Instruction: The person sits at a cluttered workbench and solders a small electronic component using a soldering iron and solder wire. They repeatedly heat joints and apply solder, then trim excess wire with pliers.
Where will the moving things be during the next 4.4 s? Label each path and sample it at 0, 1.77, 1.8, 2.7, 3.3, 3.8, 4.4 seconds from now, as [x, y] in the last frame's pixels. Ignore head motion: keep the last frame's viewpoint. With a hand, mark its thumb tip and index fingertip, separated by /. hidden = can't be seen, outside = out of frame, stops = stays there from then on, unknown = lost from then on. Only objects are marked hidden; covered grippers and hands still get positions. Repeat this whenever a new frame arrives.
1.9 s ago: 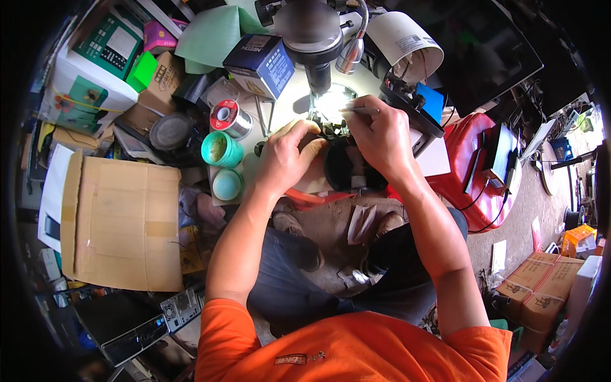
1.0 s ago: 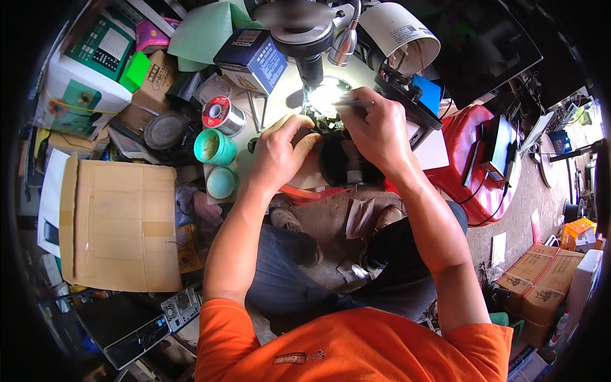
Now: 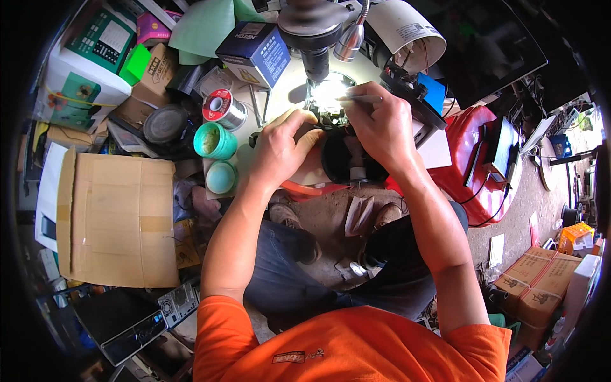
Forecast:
metal tweezers: [360, 98] [355, 108] [356, 104] [349, 109] stops
right hand: [346, 103]/[351, 97] [346, 109]/[348, 103] [347, 108]/[349, 102] [343, 114]/[342, 107] [337, 114]/[337, 106] stops

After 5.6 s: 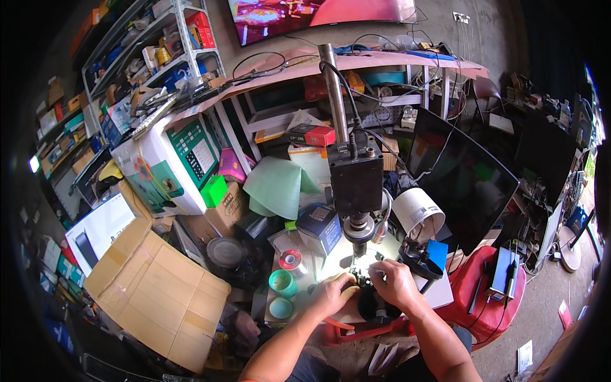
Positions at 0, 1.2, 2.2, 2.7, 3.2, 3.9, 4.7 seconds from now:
metal tweezers: [379, 273] [415, 256] [394, 265] [381, 269] stops
right hand: [373, 275]/[374, 270] [419, 260]/[412, 248] [381, 270]/[383, 262] [374, 273]/[379, 268] [373, 274]/[379, 269] [374, 274]/[378, 270] [373, 274]/[382, 274]

